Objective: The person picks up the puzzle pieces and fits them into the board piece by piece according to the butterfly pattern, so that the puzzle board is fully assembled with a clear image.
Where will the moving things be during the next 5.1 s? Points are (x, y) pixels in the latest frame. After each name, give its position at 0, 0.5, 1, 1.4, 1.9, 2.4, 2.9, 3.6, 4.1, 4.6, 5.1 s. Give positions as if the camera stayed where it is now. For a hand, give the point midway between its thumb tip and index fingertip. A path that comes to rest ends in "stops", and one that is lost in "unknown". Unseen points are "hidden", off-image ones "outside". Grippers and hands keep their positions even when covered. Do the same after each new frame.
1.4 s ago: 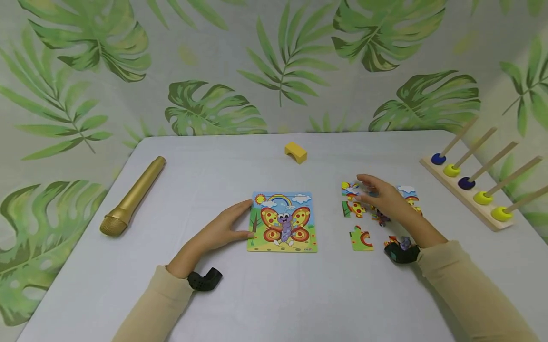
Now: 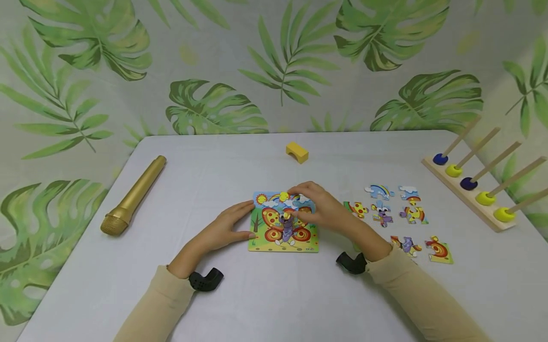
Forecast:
sun puzzle piece: (287, 199) (271, 208) (265, 202) stops
rainbow puzzle piece: (379, 192) (379, 192) (379, 192) (379, 192) (379, 192) (379, 192) (379, 192) (379, 192) (377, 191) (382, 183) (337, 181)
right hand: (294, 203) (277, 209) (271, 202) (271, 202) (282, 193) (351, 170) (386, 173) (387, 186) (385, 188) (387, 184) (342, 184)

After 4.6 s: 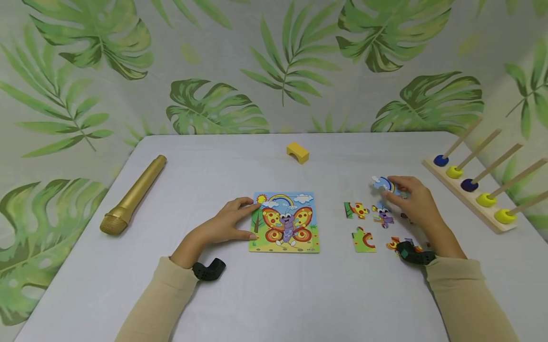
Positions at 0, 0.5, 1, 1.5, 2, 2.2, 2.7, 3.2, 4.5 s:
rainbow puzzle piece: (384, 184) (339, 182) (285, 204) stops
right hand: (388, 185) (343, 185) (292, 204) (287, 204) (287, 203) (287, 203) (287, 202) (350, 176) (412, 188)

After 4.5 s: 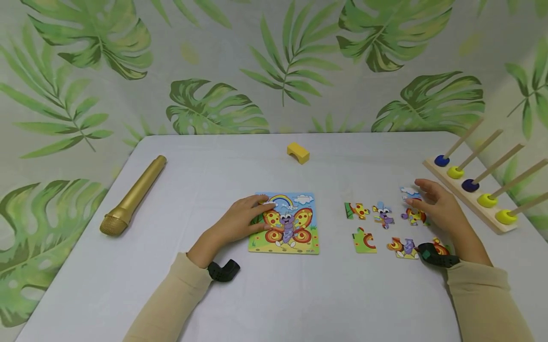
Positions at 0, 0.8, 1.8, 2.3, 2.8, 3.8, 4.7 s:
cloud puzzle piece: (411, 193) (414, 196) (364, 182) (308, 201) stops
right hand: (413, 189) (410, 195) (361, 184) (305, 201) stops

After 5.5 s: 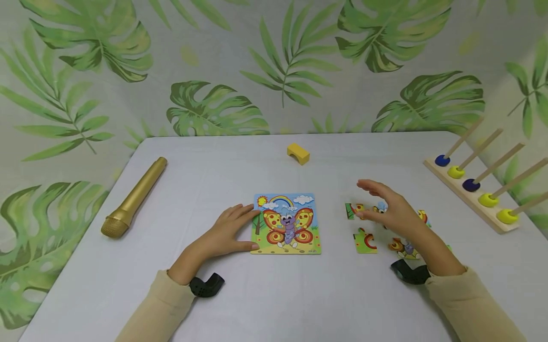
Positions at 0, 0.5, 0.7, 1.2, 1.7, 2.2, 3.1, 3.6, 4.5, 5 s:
tree and wing puzzle piece: (355, 210) (355, 210) (355, 210) (357, 211) (348, 204) (289, 218) (267, 220) stops
right hand: (360, 197) (363, 205) (363, 206) (361, 212) (352, 205) (295, 220) (272, 221) (273, 220) (332, 201) (384, 205)

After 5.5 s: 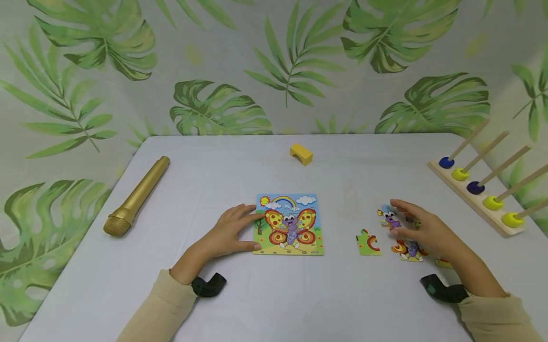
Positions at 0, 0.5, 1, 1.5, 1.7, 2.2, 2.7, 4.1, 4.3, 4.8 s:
butterfly face puzzle piece: (389, 219) (390, 219) (391, 215) (356, 207) (330, 212) (297, 224) (292, 221) stops
right hand: (391, 215) (388, 216) (388, 213) (355, 206) (329, 211) (296, 221) (289, 221) (288, 219) (289, 219) (342, 199)

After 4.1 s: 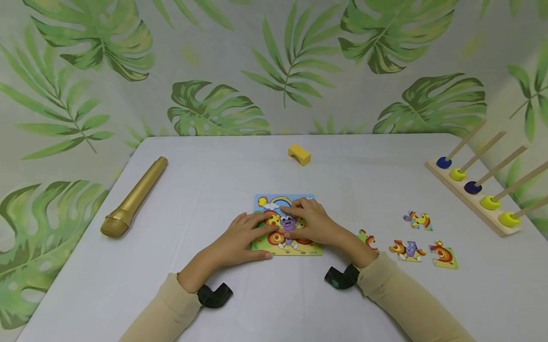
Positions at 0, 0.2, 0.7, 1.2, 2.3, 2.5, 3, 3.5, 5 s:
yellow wing puzzle piece with purple tab: (419, 220) (419, 220) (419, 220) (419, 220) (418, 223) (419, 223) (399, 209) (324, 219) (303, 222)
right hand: (286, 220) (288, 219) (340, 200) (410, 203) (415, 221) (416, 222) (394, 209) (323, 219) (304, 220)

